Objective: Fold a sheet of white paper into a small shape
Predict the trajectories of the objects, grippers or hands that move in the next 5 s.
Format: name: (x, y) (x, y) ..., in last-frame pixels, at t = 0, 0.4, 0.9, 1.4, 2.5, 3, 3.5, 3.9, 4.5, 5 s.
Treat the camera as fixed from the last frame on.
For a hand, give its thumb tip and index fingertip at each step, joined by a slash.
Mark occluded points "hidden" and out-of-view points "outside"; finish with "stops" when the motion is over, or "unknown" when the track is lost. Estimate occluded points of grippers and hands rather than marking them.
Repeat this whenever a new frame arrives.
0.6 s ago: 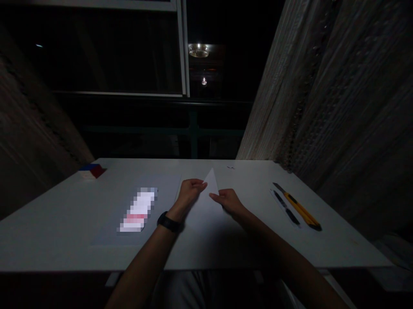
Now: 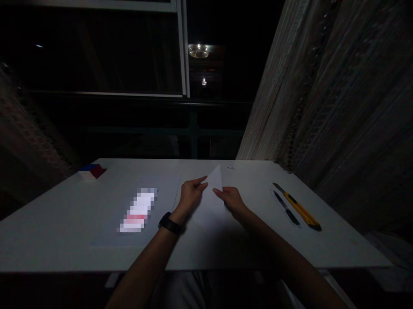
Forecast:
folded white paper: (210, 202) (210, 202) (209, 202) (209, 202) (203, 198) (202, 202) (204, 211) (204, 211) (205, 214) (209, 216)
left hand: (209, 184)/(207, 178) (208, 184)/(208, 178) (207, 184)/(207, 179) (205, 182)/(205, 177) (195, 178)/(194, 174) (195, 180)/(195, 177) (208, 195)/(211, 192) (208, 195)/(210, 192) (204, 197)/(207, 193) (207, 201)/(209, 193)
right hand: (215, 190)/(213, 194) (215, 191)/(213, 194) (213, 191)/(213, 196) (213, 189)/(219, 200) (211, 192)/(218, 207) (217, 186)/(221, 203) (209, 242)/(203, 223) (210, 244)/(203, 224) (213, 225)/(207, 209) (213, 201)/(215, 199)

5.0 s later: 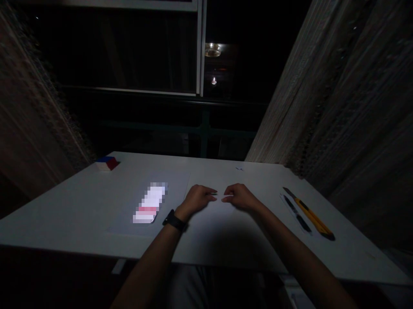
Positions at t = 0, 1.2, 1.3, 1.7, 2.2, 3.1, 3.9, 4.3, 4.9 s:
left hand: (216, 200)/(218, 192) (216, 202)/(218, 196) (216, 201)/(218, 195) (214, 199)/(217, 196) (212, 197)/(215, 195) (212, 198)/(215, 198) (212, 197)/(215, 195) (213, 199)/(214, 202) (213, 200)/(214, 202)
right hand: (221, 200)/(224, 198) (222, 199)/(226, 202) (222, 199)/(226, 201) (221, 209)/(219, 203) (223, 236)/(219, 216) (237, 209)/(233, 198) (227, 221)/(222, 209) (227, 221)/(221, 212) (228, 214)/(224, 209)

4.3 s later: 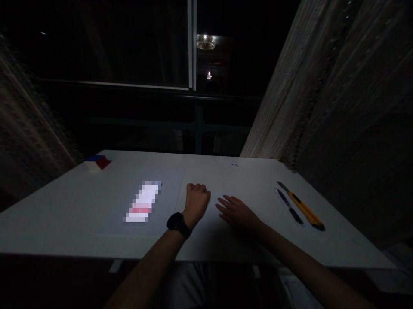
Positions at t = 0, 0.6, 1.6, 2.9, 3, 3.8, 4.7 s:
right hand: (222, 216)/(216, 208) (223, 210)/(219, 205) (234, 191)/(236, 193) (213, 217)/(216, 221) (212, 218)/(215, 222) (213, 219)/(219, 222) (233, 195)/(235, 198)

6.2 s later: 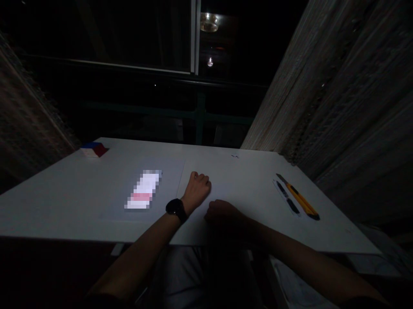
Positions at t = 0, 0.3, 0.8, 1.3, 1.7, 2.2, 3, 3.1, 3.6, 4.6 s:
folded white paper: (218, 195) (216, 197) (216, 196) (215, 197) (217, 190) (212, 195) (223, 194) (224, 194) (216, 186) (216, 198)
left hand: (208, 186)/(208, 188) (206, 185)/(205, 187) (204, 185)/(204, 187) (204, 185)/(204, 187) (204, 185)/(204, 187) (202, 181)/(206, 181) (212, 189)/(211, 187) (215, 193)/(213, 191) (205, 180)/(201, 178) (207, 162)/(209, 166)
right hand: (206, 221)/(210, 225) (222, 194)/(227, 195) (230, 179)/(233, 181) (226, 187)/(226, 188) (211, 209)/(214, 212) (224, 189)/(227, 192) (235, 162)/(231, 168) (234, 161)/(231, 167) (230, 167)/(225, 177) (223, 188)/(225, 192)

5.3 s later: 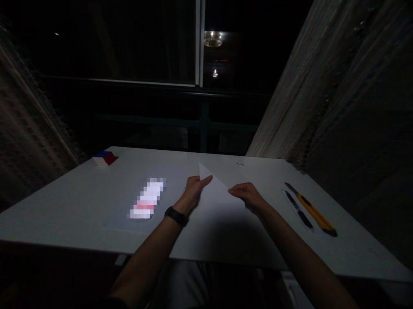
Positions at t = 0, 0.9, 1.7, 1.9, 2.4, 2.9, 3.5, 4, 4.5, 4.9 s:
folded white paper: (217, 200) (212, 194) (217, 197) (221, 186) (221, 183) (222, 186) (223, 185) (222, 183) (222, 185) (229, 187)
left hand: (212, 177)/(212, 181) (205, 172)/(205, 176) (193, 164)/(196, 170) (212, 182)/(207, 182) (209, 178)/(207, 182) (207, 172)/(209, 181) (212, 185)/(206, 183) (210, 182)/(206, 183) (212, 187)/(206, 180) (201, 172)/(198, 170)
right hand: (230, 192)/(230, 195) (231, 184)/(227, 195) (232, 193)/(233, 197) (236, 183)/(236, 189) (238, 182)/(237, 189) (235, 184)/(235, 189) (238, 182)/(236, 187) (237, 182)/(237, 189) (238, 181)/(237, 188) (243, 180)/(243, 187)

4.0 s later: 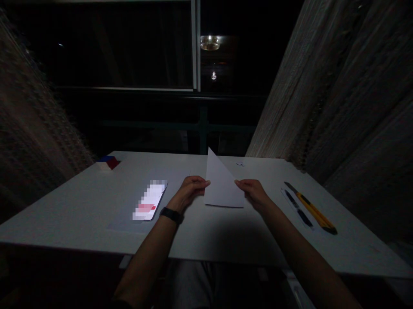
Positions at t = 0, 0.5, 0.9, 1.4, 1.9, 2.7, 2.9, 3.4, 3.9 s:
folded white paper: (221, 184) (222, 186) (228, 187) (228, 213) (223, 183) (224, 188) (224, 191) (225, 195) (229, 195)
left hand: (210, 183)/(205, 184) (211, 188)/(206, 181) (200, 174)/(198, 172) (221, 211)/(221, 210) (213, 184)/(210, 185) (215, 187)/(212, 189) (216, 190)/(215, 191) (215, 192)/(216, 189) (213, 185)/(215, 180)
right hand: (236, 183)/(236, 189) (237, 181)/(237, 188) (241, 180)/(242, 187) (234, 202)/(241, 205) (252, 171)/(242, 175) (233, 187)/(232, 185) (232, 195)/(229, 189) (234, 197)/(229, 188) (233, 191)/(230, 184)

